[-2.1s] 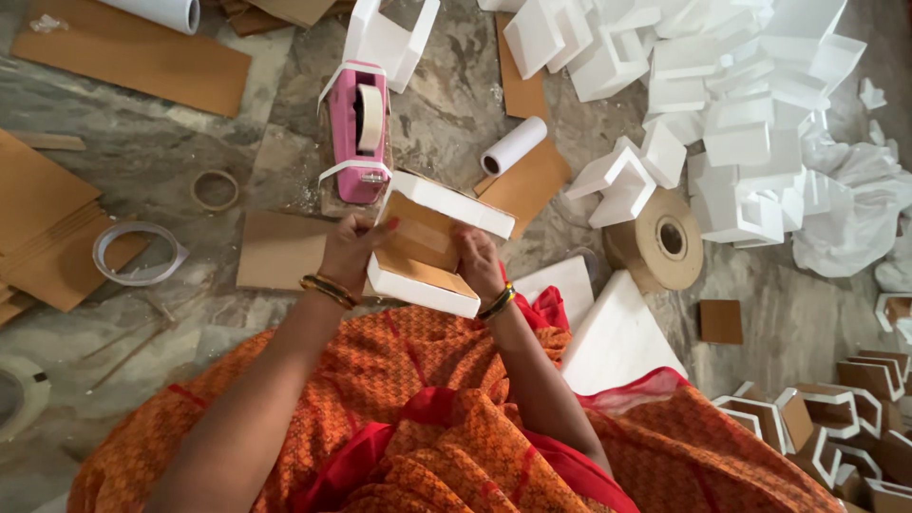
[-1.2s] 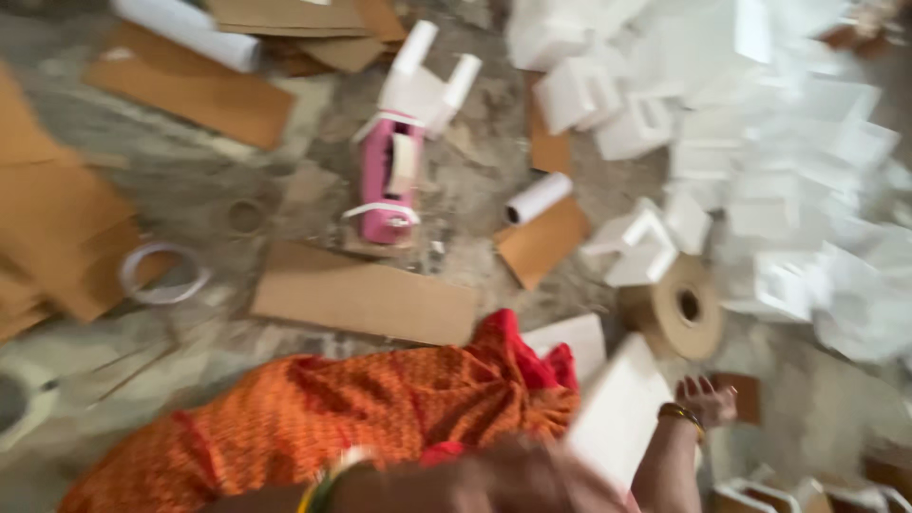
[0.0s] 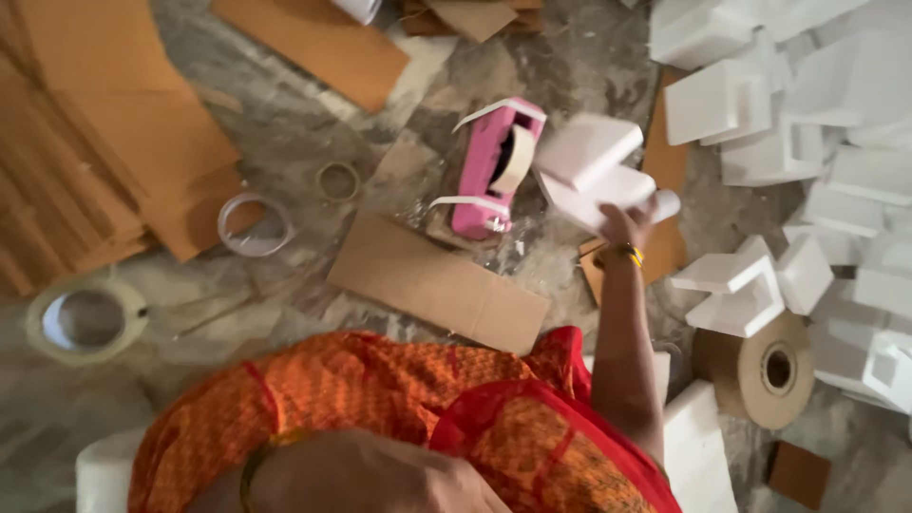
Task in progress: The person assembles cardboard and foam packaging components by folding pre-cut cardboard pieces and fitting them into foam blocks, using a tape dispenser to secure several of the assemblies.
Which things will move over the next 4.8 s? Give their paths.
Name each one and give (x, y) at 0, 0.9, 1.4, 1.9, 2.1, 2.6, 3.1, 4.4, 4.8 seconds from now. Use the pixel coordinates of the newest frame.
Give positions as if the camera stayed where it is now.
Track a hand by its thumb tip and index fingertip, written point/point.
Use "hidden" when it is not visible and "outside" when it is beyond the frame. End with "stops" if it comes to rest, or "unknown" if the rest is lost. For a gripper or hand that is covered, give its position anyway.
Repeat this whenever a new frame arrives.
white U-shaped foam block: (591, 174) (473, 302) (474, 308) (469, 300) (465, 297) (468, 297) (495, 287) (445, 310) (440, 322)
orange-brown creased cardboard liner: (637, 259) (637, 259) (637, 259) (637, 259) (637, 259) (637, 259) (637, 259) (469, 263) (444, 266)
left hand: (516, 343)/(508, 340) (360, 250)/(354, 245) (360, 233)/(326, 200) (415, 269)/(402, 260) (426, 271)/(407, 267) (424, 247)/(407, 265) (434, 257)/(428, 224) (429, 269)/(429, 256) (427, 266)/(429, 245)
right hand: (603, 207)/(644, 189) (490, 301)/(528, 257) (490, 300)/(530, 256) (470, 288)/(511, 243) (466, 290)/(507, 244) (469, 301)/(511, 254) (543, 262)/(568, 255) (448, 320)/(478, 263) (477, 305)/(468, 267)

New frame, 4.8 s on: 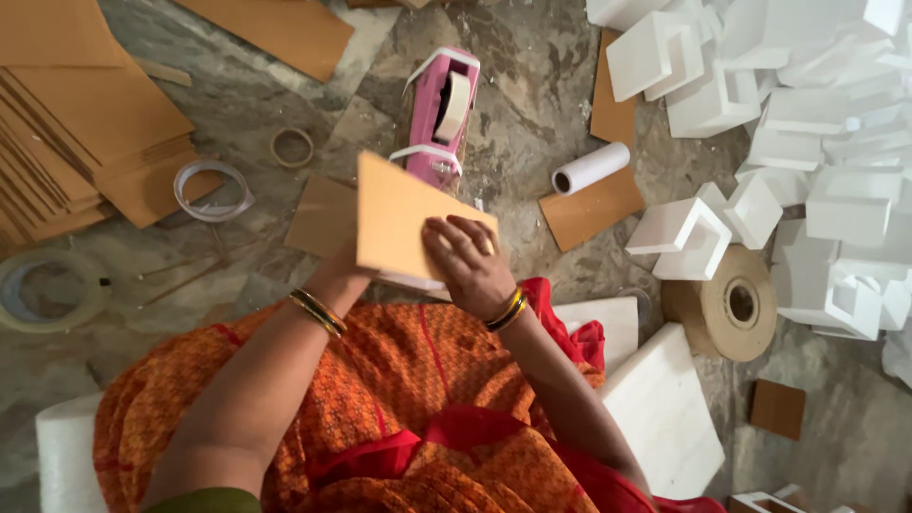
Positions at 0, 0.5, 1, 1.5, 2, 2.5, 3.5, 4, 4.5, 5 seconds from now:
white U-shaped foam block: (413, 278) (427, 268) (440, 258) (453, 249) (446, 248) (435, 247) (441, 240) stops
orange-brown creased cardboard liner: (416, 228) (441, 243) (459, 250) (454, 260) (443, 264) (433, 259) (440, 244) stops
left hand: (405, 236)/(407, 216) (402, 233)/(406, 226) (404, 247)/(403, 207) (436, 257)/(428, 192) (419, 254)/(414, 190) (428, 223)/(413, 190) (433, 234)/(416, 184) (432, 236)/(417, 190) (428, 231)/(412, 185) (430, 235)/(419, 184)
right hand: (451, 265)/(438, 226) (436, 276)/(434, 227) (427, 272)/(438, 220) (404, 280)/(416, 243) (378, 277)/(400, 240) (376, 278)/(404, 233) (417, 230)/(409, 212) (416, 228)/(413, 205) (438, 302)/(441, 270) (424, 291)/(420, 293)

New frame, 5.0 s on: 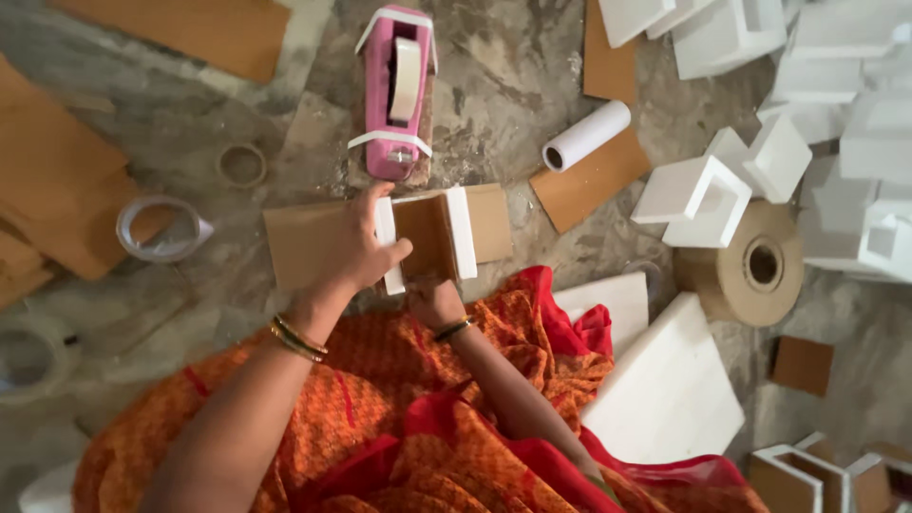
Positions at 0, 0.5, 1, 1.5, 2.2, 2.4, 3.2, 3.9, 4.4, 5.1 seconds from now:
white U-shaped foam block: (425, 239) (429, 239) (429, 225) (439, 269) (417, 259) (412, 271) (399, 252) (388, 255) stops
orange-brown creased cardboard liner: (425, 239) (428, 239) (429, 233) (433, 266) (408, 256) (404, 270) (394, 254) stops
long tan cardboard strip: (389, 238) (389, 238) (389, 238) (389, 238) (413, 318) (401, 322) (382, 289) (375, 290) (368, 293) (363, 287)
left hand: (405, 240)/(386, 185) (409, 242)/(392, 181) (409, 242)/(366, 181) (381, 249)/(395, 194) (374, 216)/(400, 195) (388, 228)/(411, 212) (363, 191)/(376, 193) (349, 200)/(362, 194) (386, 218)/(389, 192) (379, 216)/(394, 194)
right hand: (412, 293)/(408, 296) (407, 311)/(409, 272) (461, 244)/(474, 214) (518, 226)/(531, 200) (440, 287)/(441, 266) (463, 247)/(474, 197) (411, 228)/(435, 184) (416, 228)/(416, 198) (402, 226)/(406, 196) (438, 256)/(417, 258)

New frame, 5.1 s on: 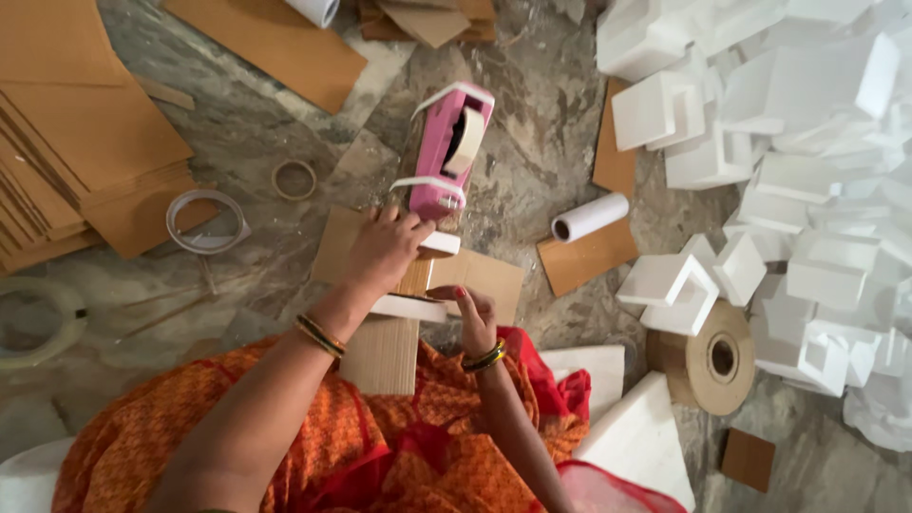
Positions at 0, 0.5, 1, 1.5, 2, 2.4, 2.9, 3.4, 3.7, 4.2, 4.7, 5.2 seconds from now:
long tan cardboard strip: (386, 305) (385, 302) (389, 303) (387, 311) (386, 316) (378, 314) (381, 313) (402, 312) (414, 309) (413, 318) (421, 319) (421, 320)
left hand: (412, 242)/(429, 226) (427, 250)/(428, 223) (414, 248)/(429, 225) (413, 256)/(426, 238) (412, 251)/(421, 244) (412, 259)/(420, 245) (413, 253)/(426, 230) (410, 250)/(420, 231) (417, 227)/(418, 195) (456, 180)/(449, 181) (424, 282)/(397, 225) (430, 264)/(425, 224)
right hand: (457, 288)/(435, 288) (457, 189)/(457, 187) (437, 264)/(433, 270) (424, 261)/(440, 243) (442, 226)/(438, 223) (436, 237)/(433, 237) (425, 265)/(428, 247) (447, 269)/(472, 237) (433, 254)/(443, 230) (432, 262)/(442, 235) stops

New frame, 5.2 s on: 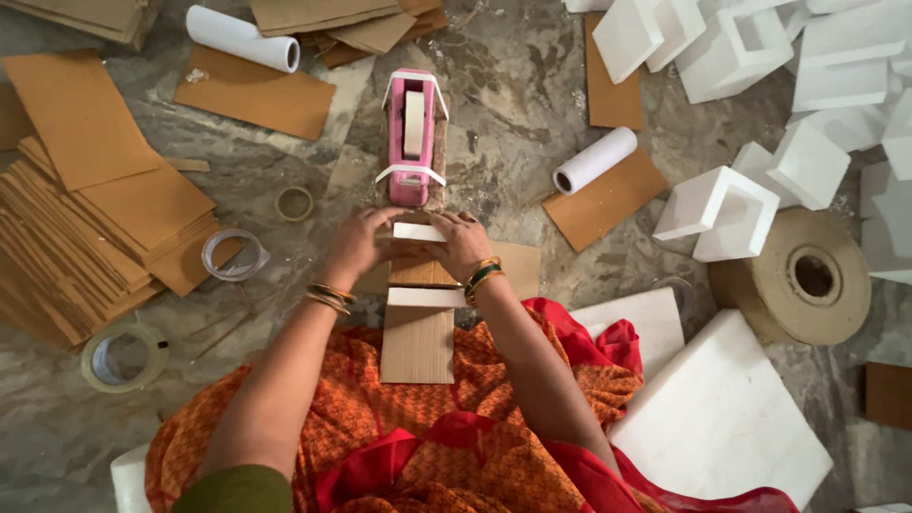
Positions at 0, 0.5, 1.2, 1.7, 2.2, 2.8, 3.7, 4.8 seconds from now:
white U-shaped foam block: (423, 266) (426, 265) (430, 292) (402, 283) (467, 278) (445, 317) (409, 285) (392, 273)
orange-brown creased cardboard liner: (420, 268) (423, 266) (425, 292) (403, 291) (469, 306) (435, 347) (404, 288) (391, 276)
long tan cardboard strip: (420, 301) (424, 300) (401, 328) (353, 267) (474, 216) (451, 249) (405, 280) (389, 273)
left hand: (417, 246)/(404, 210) (411, 210)/(401, 212) (403, 237)/(404, 225) (384, 263)/(386, 265) (358, 244)/(324, 180) (422, 280)/(432, 235) (380, 265)/(379, 244) (388, 248)/(390, 215)
right hand: (426, 245)/(429, 221) (428, 249)/(428, 225) (453, 280)/(457, 256) (418, 287)/(412, 224) (515, 278)/(512, 266) (474, 272)/(481, 219) (421, 263)/(424, 230) (415, 245)/(408, 218)

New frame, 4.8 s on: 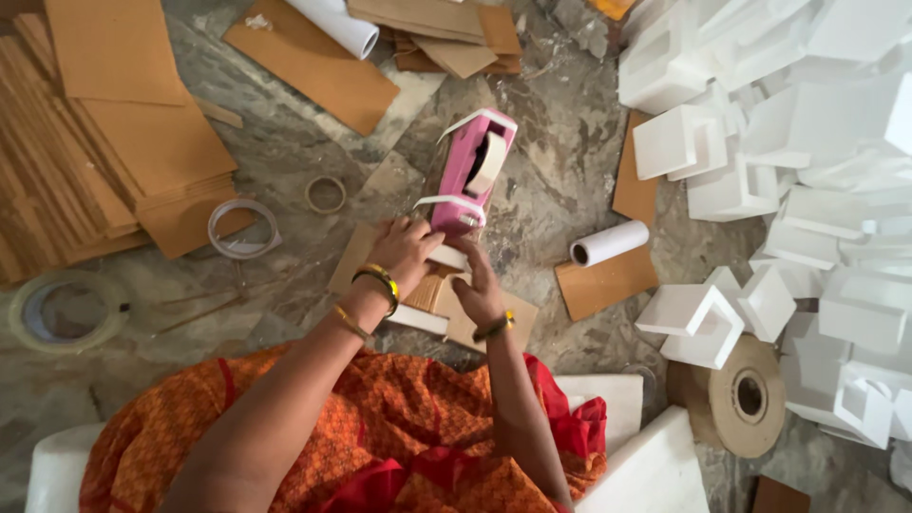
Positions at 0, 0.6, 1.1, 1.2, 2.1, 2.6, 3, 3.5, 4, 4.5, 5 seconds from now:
white U-shaped foam block: (425, 288) (430, 282) (432, 281) (429, 283) (424, 292) (427, 295) (442, 301) (444, 302) (458, 298) (474, 303) (463, 306)
orange-brown creased cardboard liner: (423, 291) (424, 285) (429, 285) (426, 287) (426, 294) (429, 297) (440, 303) (442, 304) (453, 302) (472, 303) (460, 307)
long tan cardboard strip: (422, 288) (425, 282) (429, 282) (426, 284) (424, 292) (427, 295) (442, 301) (444, 302) (458, 298) (474, 303) (463, 306)
left hand: (428, 262)/(439, 232) (435, 262)/(441, 236) (444, 264)/(444, 233) (441, 263)/(443, 237) (440, 269)/(450, 255) (441, 276)/(450, 258) (436, 275)/(451, 249) (440, 282)/(439, 257) (443, 284)/(444, 259) (438, 222)/(435, 207) (485, 204)/(473, 204)
right hand: (454, 267)/(458, 240) (471, 270)/(473, 275) (450, 267)/(449, 267) (447, 266)/(451, 263) (458, 239)/(457, 237) (467, 276)/(462, 258) (463, 299)/(465, 278) (468, 293)/(470, 285) (480, 288)/(508, 250) (483, 284)/(491, 262) (470, 289)/(479, 265)

